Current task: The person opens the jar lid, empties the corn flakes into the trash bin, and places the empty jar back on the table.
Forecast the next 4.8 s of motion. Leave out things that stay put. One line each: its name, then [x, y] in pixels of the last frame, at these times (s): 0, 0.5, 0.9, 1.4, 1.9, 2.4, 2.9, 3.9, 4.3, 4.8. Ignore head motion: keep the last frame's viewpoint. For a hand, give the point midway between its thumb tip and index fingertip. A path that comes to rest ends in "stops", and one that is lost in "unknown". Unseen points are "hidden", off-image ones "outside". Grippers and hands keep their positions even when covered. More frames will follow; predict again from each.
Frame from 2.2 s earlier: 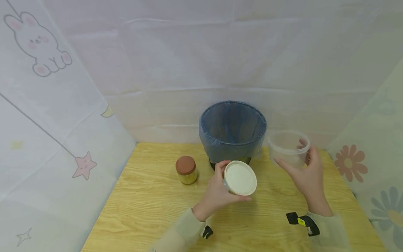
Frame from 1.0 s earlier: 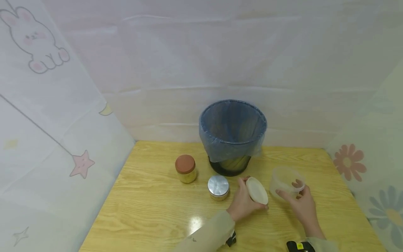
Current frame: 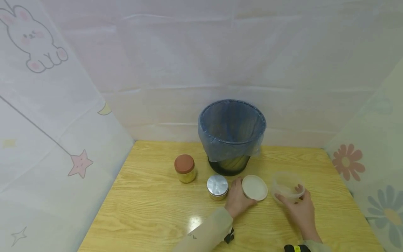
silver metal lid: [217, 185] [217, 185] [217, 185] [217, 185] [217, 185] [218, 184] [219, 184] [219, 184] [220, 184] [226, 184]
small clear corn flakes jar: [218, 193] [218, 193] [218, 193] [218, 193] [218, 193] [219, 193] [220, 193] [220, 193] [221, 192] [227, 193]
left hand: [254, 191] [259, 191] [259, 191] [260, 187] [259, 182] [244, 179] [231, 180] [226, 185] [227, 184] [235, 185]
right hand: [295, 191] [301, 188] [300, 189] [306, 186] [302, 180] [290, 177] [270, 180] [240, 195] stops

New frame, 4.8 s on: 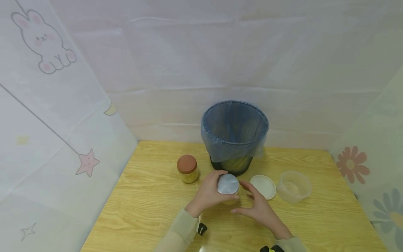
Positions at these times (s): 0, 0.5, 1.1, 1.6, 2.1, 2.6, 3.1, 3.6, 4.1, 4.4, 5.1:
silver metal lid: [228, 184] [235, 188] [236, 193] [236, 194] [237, 191] [236, 190] [236, 189] [236, 189] [237, 186] [235, 185] [236, 182]
small clear corn flakes jar: [229, 194] [235, 198] [238, 204] [240, 205] [239, 201] [239, 200] hidden hidden hidden hidden hidden
left hand: [237, 186] [245, 191] [245, 198] [248, 199] [249, 193] [249, 193] [249, 191] [248, 190] [249, 187] [248, 185] [247, 181]
right hand: [240, 195] [236, 196] [236, 199] [236, 199] [235, 196] [235, 196] [235, 194] [235, 195] [236, 191] [235, 191] [239, 186]

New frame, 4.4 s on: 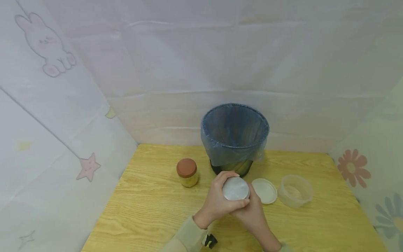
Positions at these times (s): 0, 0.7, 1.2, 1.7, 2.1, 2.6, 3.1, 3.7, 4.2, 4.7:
silver metal lid: [236, 189] [236, 185] [247, 178] [241, 184] [235, 188] [242, 184] [242, 183] [236, 188] [240, 186] [243, 184]
small clear corn flakes jar: hidden hidden [248, 189] [243, 195] [243, 195] [244, 196] [244, 195] [243, 196] [242, 198] [245, 195]
left hand: [249, 189] [248, 185] [243, 185] [244, 185] [246, 189] [242, 190] [242, 187] [247, 190] [243, 191] [241, 187]
right hand: [236, 195] [240, 190] [248, 183] [241, 188] [236, 194] [242, 189] [243, 188] [236, 195] [241, 191] [244, 190]

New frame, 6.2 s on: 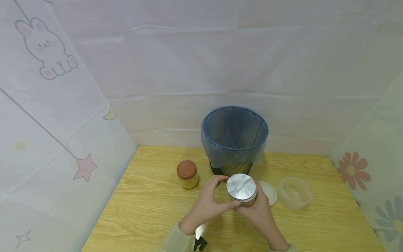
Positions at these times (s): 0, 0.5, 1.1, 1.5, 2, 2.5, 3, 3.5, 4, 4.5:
silver metal lid: [241, 186] [236, 190] [233, 192] [240, 189] [232, 193] [232, 194] [225, 188] [217, 183] [218, 187] [219, 192]
small clear corn flakes jar: [243, 199] [239, 202] [237, 204] [242, 201] [236, 203] [236, 203] [236, 200] [237, 196] [243, 190] [257, 179]
left hand: [240, 191] [242, 193] [243, 196] [238, 193] [242, 195] [244, 197] [239, 190] [227, 178] [227, 186] [227, 192]
right hand: [243, 193] [238, 197] [235, 198] [241, 195] [234, 201] [232, 201] [231, 200] [236, 198] [243, 192] [259, 179]

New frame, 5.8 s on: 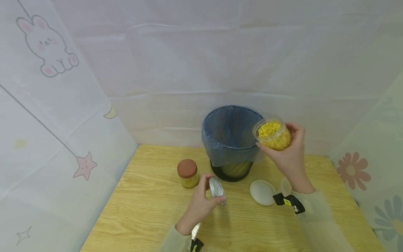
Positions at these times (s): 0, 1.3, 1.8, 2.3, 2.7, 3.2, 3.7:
small clear corn flakes jar: [273, 134] [265, 124] [264, 123] stops
right hand: [277, 135] [271, 123] stops

